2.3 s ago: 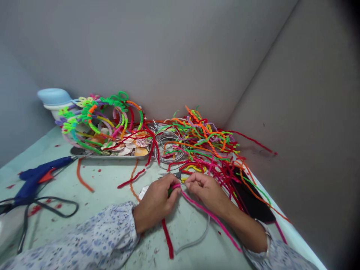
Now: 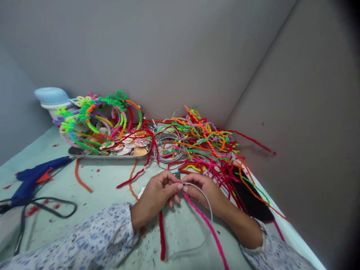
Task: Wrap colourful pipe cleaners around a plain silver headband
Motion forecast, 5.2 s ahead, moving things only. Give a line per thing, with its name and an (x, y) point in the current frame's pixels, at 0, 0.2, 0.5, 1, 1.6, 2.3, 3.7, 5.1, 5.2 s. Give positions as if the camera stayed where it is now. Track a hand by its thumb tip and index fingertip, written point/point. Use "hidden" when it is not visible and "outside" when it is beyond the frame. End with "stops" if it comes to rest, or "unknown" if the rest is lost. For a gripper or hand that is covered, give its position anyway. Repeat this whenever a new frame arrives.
silver headband partly wrapped in red and green: (183, 183) (183, 183) (184, 185) (183, 185) (183, 189) (178, 174) (181, 177) stops
pink pipe cleaner: (207, 221) (207, 221) (206, 221) (200, 211) (192, 191) (192, 176) (202, 166) (197, 162) (198, 162)
left hand: (185, 183)/(179, 185) (184, 182)/(179, 185) (185, 184)/(179, 187) (185, 183)/(179, 189) (184, 187)/(180, 195) (178, 174)/(173, 178) (179, 176)/(179, 180) stops
right hand: (182, 187)/(179, 185) (183, 187)/(180, 186) (184, 189)/(181, 187) (187, 189)/(181, 188) (189, 191)/(181, 191) (192, 179)/(188, 174) (193, 186)/(189, 181) (192, 181)/(189, 180) (191, 181)/(188, 181)

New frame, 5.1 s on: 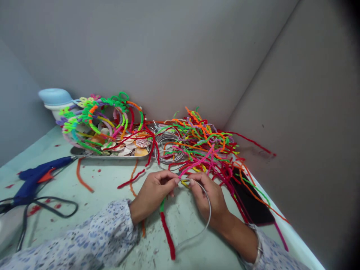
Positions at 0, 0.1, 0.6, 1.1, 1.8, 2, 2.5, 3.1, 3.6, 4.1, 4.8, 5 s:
pink pipe cleaner: (198, 163) (199, 164) (200, 164) (205, 172) (201, 169) (202, 169) (203, 172) (208, 182) (209, 183) (208, 189) (206, 199) (203, 210)
left hand: (180, 179)/(181, 182) (180, 180)/(181, 183) (179, 182)/(181, 185) (179, 184)/(181, 183) (178, 173)/(179, 185) (180, 176)/(178, 187) (180, 178)/(178, 185) (182, 180)/(178, 188) stops

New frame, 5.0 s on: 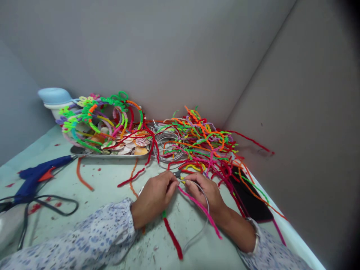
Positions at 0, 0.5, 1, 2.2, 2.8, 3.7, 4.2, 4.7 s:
pink pipe cleaner: (202, 208) (200, 211) (195, 206) (180, 180) (182, 183) (180, 179) (193, 170) (197, 159)
right hand: (189, 182)/(185, 181) (190, 181)/(186, 182) (190, 183)/(186, 183) (186, 182)/(184, 175) (187, 185)/(182, 185) (190, 183)/(188, 174) (193, 184)/(190, 182) (191, 186)/(188, 184)

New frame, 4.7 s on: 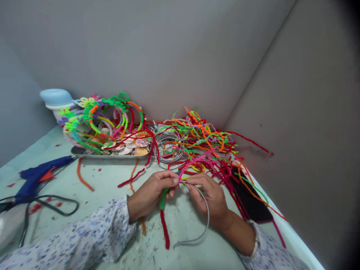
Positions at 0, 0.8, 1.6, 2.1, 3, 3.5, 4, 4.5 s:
pink pipe cleaner: (197, 160) (199, 164) (202, 171) (198, 161) (195, 164) (201, 173) (206, 194) (206, 199)
left hand: (180, 181)/(181, 183) (180, 182)/(179, 185) (177, 185)/(180, 186) (179, 180)/(179, 180) (177, 174)/(175, 184) (180, 176)/(176, 186) (180, 177)/(176, 187) (179, 180)/(176, 187)

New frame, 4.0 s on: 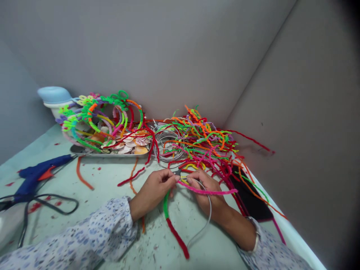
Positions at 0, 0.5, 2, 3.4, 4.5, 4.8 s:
pink pipe cleaner: (207, 193) (206, 197) (194, 206) (178, 178) (181, 185) (181, 183)
left hand: (180, 176)/(176, 185) (179, 179)/(177, 186) (177, 183)/(177, 186) (177, 181)/(177, 182) (179, 186)/(178, 188) (180, 184)/(178, 186)
right hand: (190, 179)/(188, 182) (190, 180)/(188, 182) (190, 180)/(187, 183) (193, 178)/(191, 180) (186, 186)/(181, 185) (187, 184)/(182, 181)

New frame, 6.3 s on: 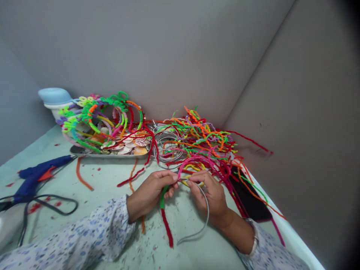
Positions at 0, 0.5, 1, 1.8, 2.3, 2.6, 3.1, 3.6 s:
pink pipe cleaner: (196, 159) (195, 159) (193, 153) (182, 155) (184, 157) (189, 157) (185, 158) (195, 177)

